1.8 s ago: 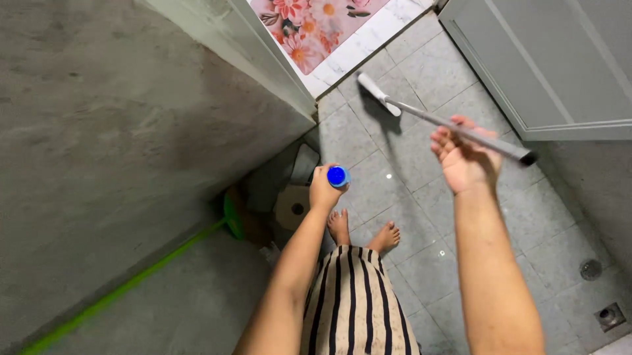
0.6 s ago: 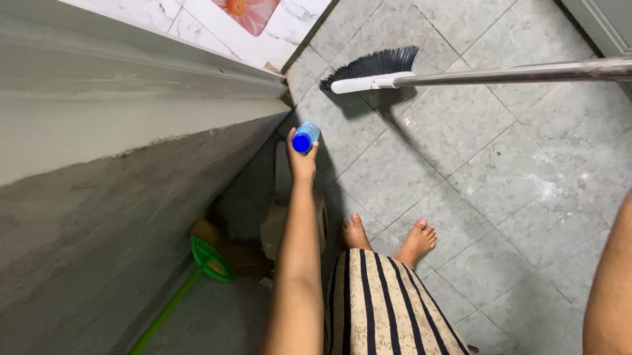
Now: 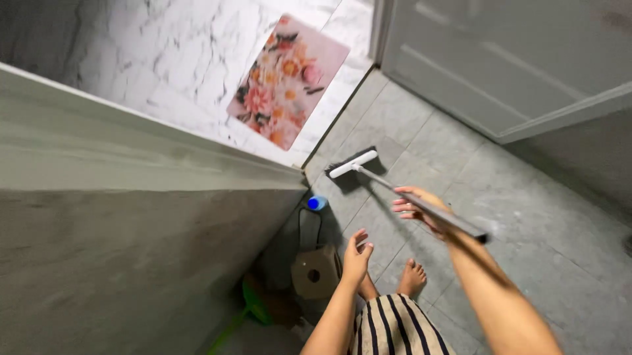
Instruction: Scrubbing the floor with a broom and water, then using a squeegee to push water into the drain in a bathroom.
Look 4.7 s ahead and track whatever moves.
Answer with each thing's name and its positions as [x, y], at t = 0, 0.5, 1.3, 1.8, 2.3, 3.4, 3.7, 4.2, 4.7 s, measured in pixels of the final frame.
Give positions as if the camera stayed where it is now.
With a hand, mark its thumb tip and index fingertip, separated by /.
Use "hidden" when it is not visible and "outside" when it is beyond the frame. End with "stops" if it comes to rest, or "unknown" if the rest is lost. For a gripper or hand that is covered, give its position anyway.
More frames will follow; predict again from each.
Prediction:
white scrub broom with black bristles and metal handle: [383, 182] [397, 192] [463, 163] [351, 132] [444, 182] [512, 221] [532, 204] [411, 160] [556, 235]
left hand: [372, 243]/[364, 229] [352, 233]/[351, 222] [359, 188]/[357, 182] [332, 190]/[330, 183] [393, 201]/[398, 210] [517, 276]/[495, 258] [500, 242]/[499, 231] [429, 199]/[427, 198] [525, 260]/[523, 256]
right hand: [406, 197]/[397, 190] [403, 205]/[397, 201] [459, 187]/[458, 186] [356, 163]/[359, 156] [427, 209]/[434, 205] [510, 300]/[512, 283] [565, 279]/[546, 277] [504, 302]/[506, 303] [556, 297]/[534, 295]

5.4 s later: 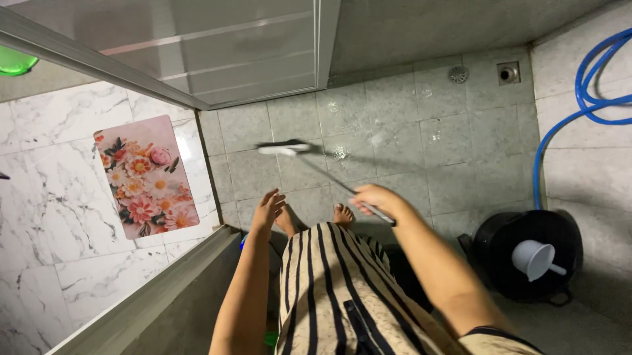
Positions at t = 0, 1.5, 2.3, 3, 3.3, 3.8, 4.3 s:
white scrub broom with black bristles and metal handle: [320, 171] [280, 149] [344, 151] [402, 156] [381, 147] [358, 153] [338, 142]
left hand: [275, 193]/[279, 187] [232, 201]/[238, 197] [246, 204]/[252, 201] [296, 184]/[300, 181] [306, 181]/[310, 177] [298, 196]/[301, 191] [276, 190]/[285, 184]
right hand: [351, 202]/[353, 203] [292, 181]/[297, 174] [345, 188]/[354, 168] [394, 186]/[394, 179] [387, 185]/[388, 168] [386, 181]/[381, 168] [365, 174]/[372, 174]

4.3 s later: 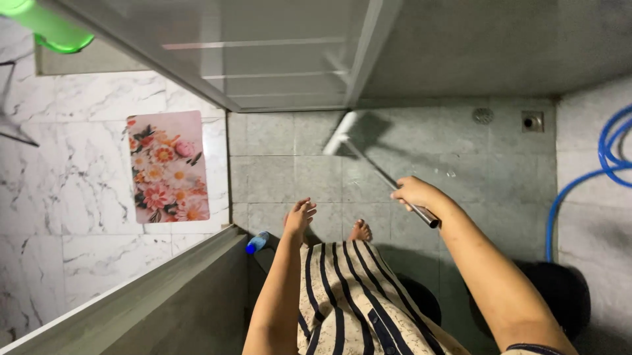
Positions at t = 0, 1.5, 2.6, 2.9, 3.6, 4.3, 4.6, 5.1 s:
white scrub broom with black bristles and metal handle: [369, 163] [376, 163] [494, 152] [431, 135] [472, 122] [443, 170] [413, 104] [470, 159]
left hand: [302, 199]/[310, 195] [297, 179]/[303, 174] [355, 168]/[357, 167] [357, 164]/[358, 163] [344, 119]/[345, 120] [364, 96]/[364, 100] [367, 96]/[365, 99] [362, 90]/[362, 95]
right hand: [391, 197]/[398, 198] [396, 195]/[396, 195] [490, 183]/[487, 186] [441, 179]/[438, 169] [458, 163]/[463, 161] [398, 180]/[395, 186] [389, 143]/[385, 150] [431, 178]/[432, 182]

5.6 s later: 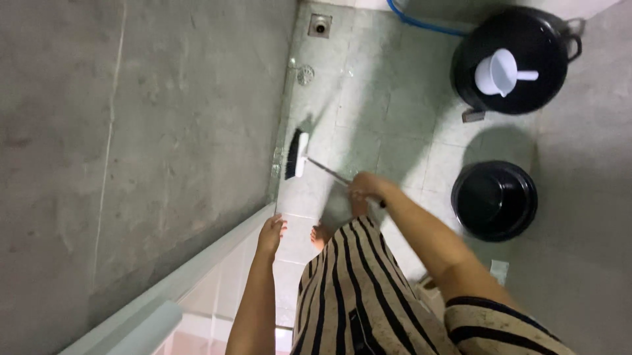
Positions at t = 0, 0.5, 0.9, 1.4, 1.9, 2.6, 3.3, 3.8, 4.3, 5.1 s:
white scrub broom with black bristles and metal handle: [324, 169] [343, 101] [364, 122] [335, 122] [385, 81] [375, 92] [384, 119] [383, 258] [405, 213] [384, 313]
left hand: [280, 220]/[281, 214] [300, 205]/[301, 200] [303, 184]/[302, 181] [312, 175]/[312, 172] [300, 153]/[300, 151] [360, 114]/[359, 116] [368, 123]/[358, 122] [362, 230]/[357, 228] [387, 206]/[382, 205] [394, 270]/[392, 267]
right hand: [351, 190]/[349, 192] [367, 144]/[365, 137] [389, 146]/[396, 149] [367, 157]/[365, 152] [387, 117]/[387, 120] [400, 137]/[397, 138] [365, 218]/[362, 222] [352, 255]/[350, 258] [348, 275]/[344, 277] [369, 287]/[365, 287]

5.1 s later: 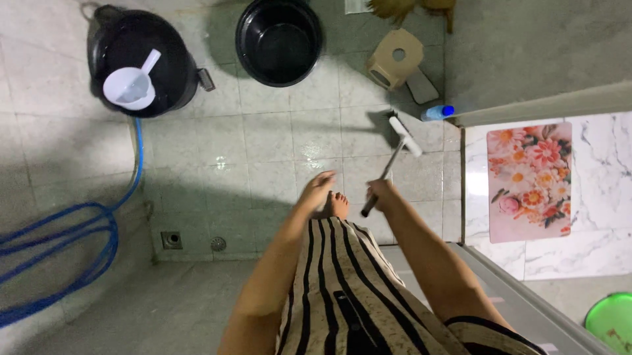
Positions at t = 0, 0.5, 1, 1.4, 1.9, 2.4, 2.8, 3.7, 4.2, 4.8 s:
white scrub broom with black bristles and metal handle: [394, 158] [302, 152] [357, 154] [217, 171] [334, 141] [202, 169] [321, 131] [334, 117] [270, 169] [323, 129]
left hand: [335, 178]/[336, 172] [264, 203]/[265, 199] [253, 203]/[258, 198] [211, 210]/[217, 207] [218, 194]/[224, 189] [206, 215]/[214, 210] [230, 193]/[236, 188] [257, 187]/[263, 185] [226, 206]/[232, 200] [198, 188]/[207, 185]
right hand: [370, 179]/[372, 183] [328, 179]/[336, 182] [325, 201]/[330, 206] [240, 195]/[241, 201] [305, 184]/[313, 183] [239, 198]/[245, 199] [327, 171]/[333, 175] [354, 152]/[355, 151] [298, 190]/[304, 190] [322, 170]/[325, 171]

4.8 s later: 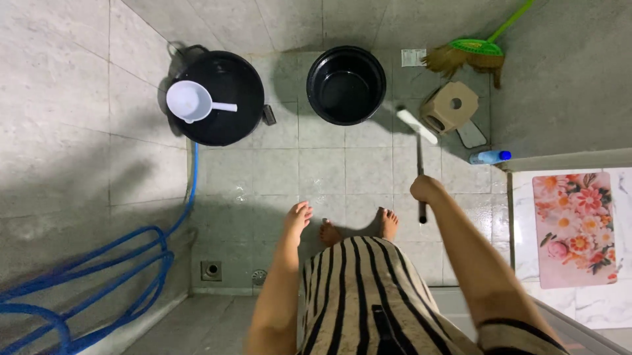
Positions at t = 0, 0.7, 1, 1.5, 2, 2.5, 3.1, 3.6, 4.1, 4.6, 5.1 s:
white scrub broom with black bristles and metal handle: [420, 156] [342, 175] [422, 159] [305, 183] [376, 166] [281, 184] [348, 176] [282, 179] [304, 173] [287, 162] [327, 119]
left hand: [306, 205]/[309, 202] [291, 216]/[295, 212] [301, 214]/[305, 209] [272, 233]/[275, 228] [287, 223]/[289, 218] [271, 241]/[274, 236] [283, 227]/[287, 222] [287, 236]/[291, 232] [292, 230]/[294, 223] [315, 166]/[302, 165] [317, 116]/[319, 125]
right hand: [417, 195]/[419, 196] [380, 198]/[382, 199] [414, 196]/[420, 201] [331, 205]/[333, 208] [365, 199]/[373, 202] [316, 202]/[319, 205] [332, 209]/[335, 215] [317, 205]/[316, 200] [304, 217]/[313, 202] [316, 171]/[319, 179] [374, 108]/[372, 112]

